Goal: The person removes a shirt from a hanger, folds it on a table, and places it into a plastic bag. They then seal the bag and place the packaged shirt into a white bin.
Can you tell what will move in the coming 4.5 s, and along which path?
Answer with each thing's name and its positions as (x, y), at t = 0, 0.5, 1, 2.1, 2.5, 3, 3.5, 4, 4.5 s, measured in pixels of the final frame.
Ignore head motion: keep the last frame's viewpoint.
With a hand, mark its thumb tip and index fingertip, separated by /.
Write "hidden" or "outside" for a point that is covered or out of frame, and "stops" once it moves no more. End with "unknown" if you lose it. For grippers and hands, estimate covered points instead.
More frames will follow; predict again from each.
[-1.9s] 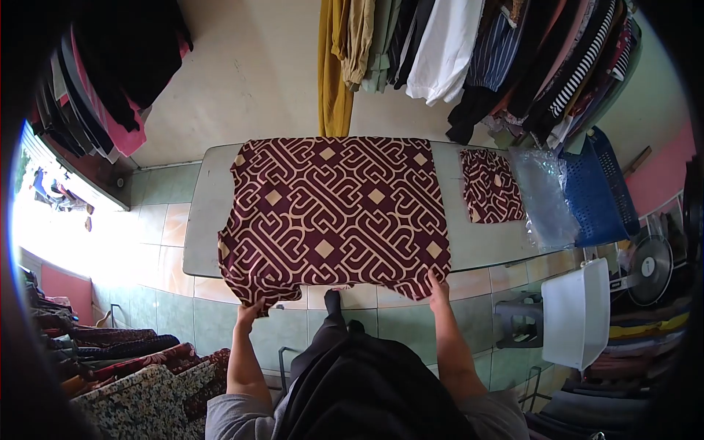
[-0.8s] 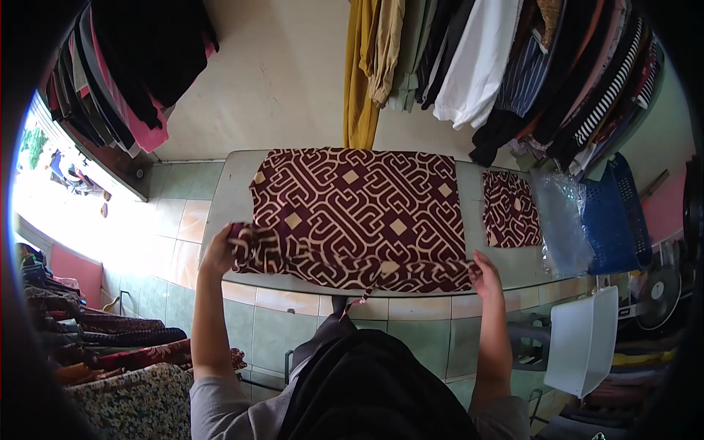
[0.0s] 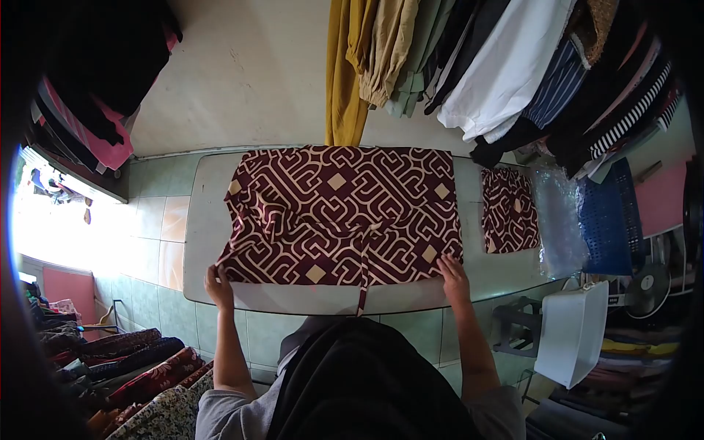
maroon patterned shirt: (345, 217) (346, 226) (345, 233) (333, 220) (335, 223) (329, 216) (325, 214) (335, 223) (330, 219)
left hand: (220, 266)/(217, 267) (215, 277)/(212, 274) (269, 284)/(250, 265) (254, 180)/(247, 167) (250, 215)/(242, 207) (262, 256)/(249, 233) (271, 239)/(259, 216) unknown
right hand: (449, 271)/(441, 259) (451, 293)/(447, 282) (362, 313)/(358, 310) (386, 250)/(396, 230) (403, 258)/(418, 238) (281, 224)/(273, 204) (296, 246)/(288, 225) (403, 177)/(406, 169) (393, 179)/(389, 176)

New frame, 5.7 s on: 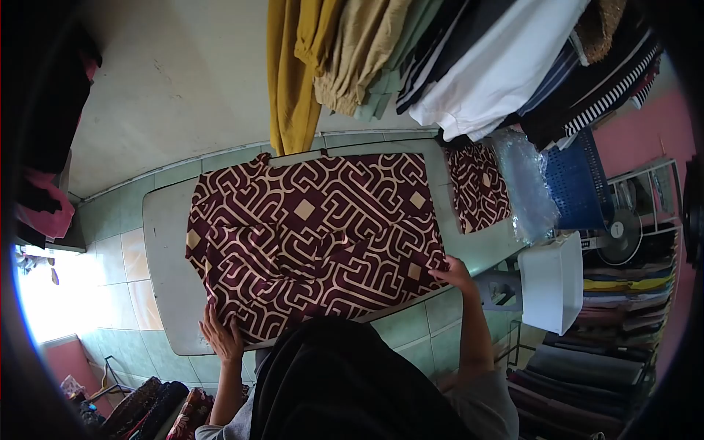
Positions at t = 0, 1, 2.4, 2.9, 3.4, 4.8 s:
maroon patterned shirt: (313, 242) (307, 240) (309, 245) (306, 234) (310, 240) (321, 289)
left hand: (233, 318)/(209, 303) (264, 274)/(243, 252) (264, 275)/(243, 252) (209, 186)/(193, 182) (194, 180)/(198, 186) (221, 318)/(215, 316)
right hand: (432, 270)/(436, 264) (362, 194)/(367, 183) (361, 281)/(354, 278) (382, 168)/(374, 149) (410, 172)/(408, 163) (435, 277)/(432, 267)

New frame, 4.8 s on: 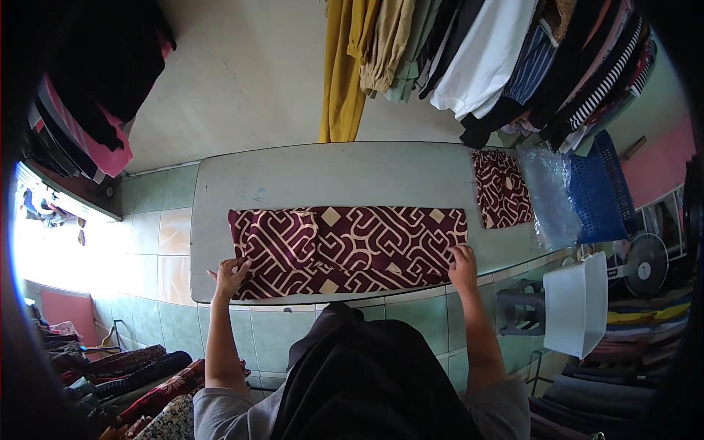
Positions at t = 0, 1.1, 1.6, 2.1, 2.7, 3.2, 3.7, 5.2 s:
maroon patterned shirt: (348, 251) (356, 250) (355, 245) (362, 246) (400, 229) (366, 236) (367, 236) (335, 244)
left hand: (249, 264)/(244, 264) (252, 273)/(238, 258) (304, 253)/(288, 230) (306, 251)/(289, 230) (352, 241)/(341, 222) (383, 237)/(374, 234) (355, 254)/(347, 245) (269, 254)/(291, 241)
right hand: (455, 260)/(452, 249) (459, 267)/(456, 252) (439, 231)/(453, 212) (450, 243)/(456, 241) (479, 218)/(477, 212) (405, 253)/(404, 229) (412, 236)/(417, 211) (311, 249)/(327, 210)

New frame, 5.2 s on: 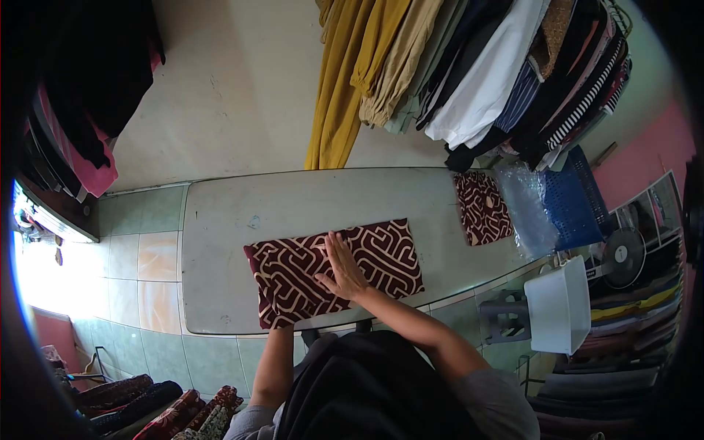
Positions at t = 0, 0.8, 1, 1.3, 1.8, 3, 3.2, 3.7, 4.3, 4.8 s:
maroon patterned shirt: (336, 271) (390, 259) (395, 261) (393, 253) (389, 262) (492, 214) (500, 201) (483, 214) stops
left hand: (268, 283)/(290, 269) (414, 259)/(399, 242) (384, 240)/(376, 225) (361, 247)/(352, 246) (362, 280)/(346, 277) (484, 227)/(475, 211) (496, 214)/(487, 199) (480, 227)/(466, 212) (436, 249)/(433, 234) (441, 242)/(438, 230)
right hand: (314, 277)/(328, 238) (430, 239)/(406, 238) (413, 263)/(407, 252) (420, 245)/(431, 231) (414, 289)/(420, 287) (508, 226)/(501, 208) (520, 209)/(514, 190) (500, 221)/(503, 213) (516, 231)/(517, 229) (534, 215)/(535, 216)

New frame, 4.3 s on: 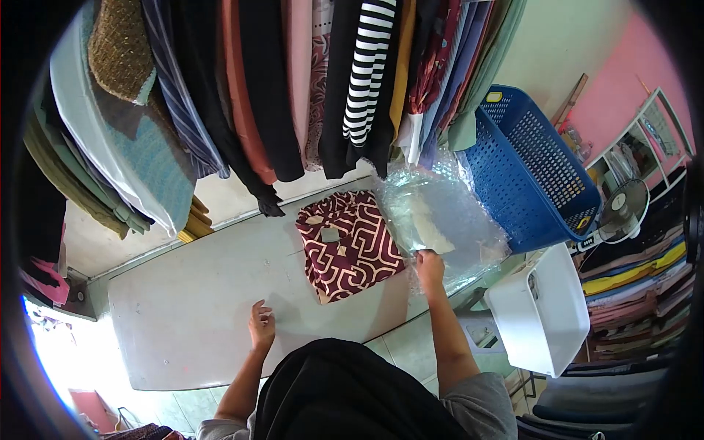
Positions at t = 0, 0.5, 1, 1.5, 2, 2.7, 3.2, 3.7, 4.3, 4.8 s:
clear plastic bag: (424, 220) (423, 221) (348, 272) (277, 303) (237, 321) (230, 316) (232, 316) (231, 318) (230, 323) (224, 324)
left hand: (271, 316)/(264, 300) (262, 313)/(256, 300) (304, 292)/(305, 284) (229, 301)/(236, 301) (232, 359)/(209, 332) unknown
right hand: (417, 257)/(419, 252) (435, 231)/(440, 232) (306, 313)/(309, 306) (292, 330)/(282, 309) (247, 335)/(252, 313) (266, 295)/(269, 278) (266, 296)/(269, 288) (275, 292)/(285, 282) (274, 302)/(277, 297) (266, 315)/(277, 289)

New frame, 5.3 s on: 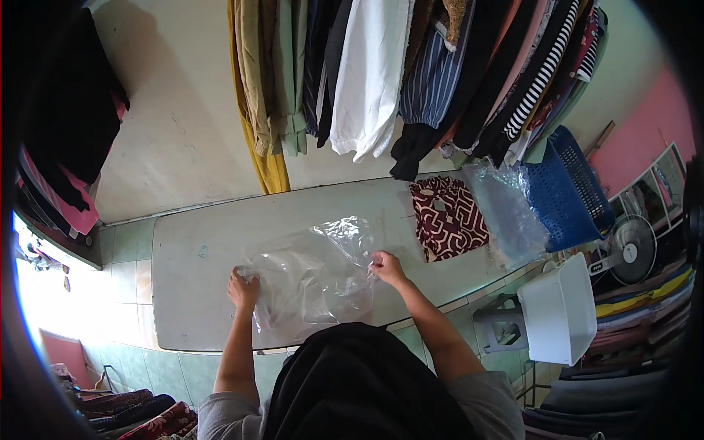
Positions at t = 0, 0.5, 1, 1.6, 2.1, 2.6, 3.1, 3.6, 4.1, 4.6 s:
maroon patterned shirt: (449, 221) (449, 221) (449, 221) (449, 221) (449, 221) (449, 221) (449, 221) (449, 221) (448, 219) (425, 257)
folded maroon patterned pants: (442, 184) (442, 184) (442, 184) (442, 184) (442, 184) (442, 184) (442, 184) (442, 184) (440, 183) (460, 234)
clear plastic bag: (311, 277) (319, 229) (308, 251) (310, 277) (315, 266) (318, 254) (331, 258) (339, 256) (336, 252) (331, 250)
left hand: (257, 278)/(235, 266) (235, 229)/(231, 226) (224, 264)/(234, 261) (255, 282)/(237, 262) (307, 281)/(293, 253) (354, 289)/(349, 261) (365, 288)/(352, 272) (376, 287)/(366, 269) (368, 276)/(358, 265) (364, 261)/(354, 251)
right hand: (371, 268)/(373, 252) (392, 218)/(391, 215) (383, 280)/(379, 278) (376, 296)/(371, 293) (377, 279)/(370, 273) (368, 262)/(363, 257) (389, 281)/(383, 277) (391, 282)/(382, 263) (466, 246)/(459, 228) (419, 278)/(409, 255)

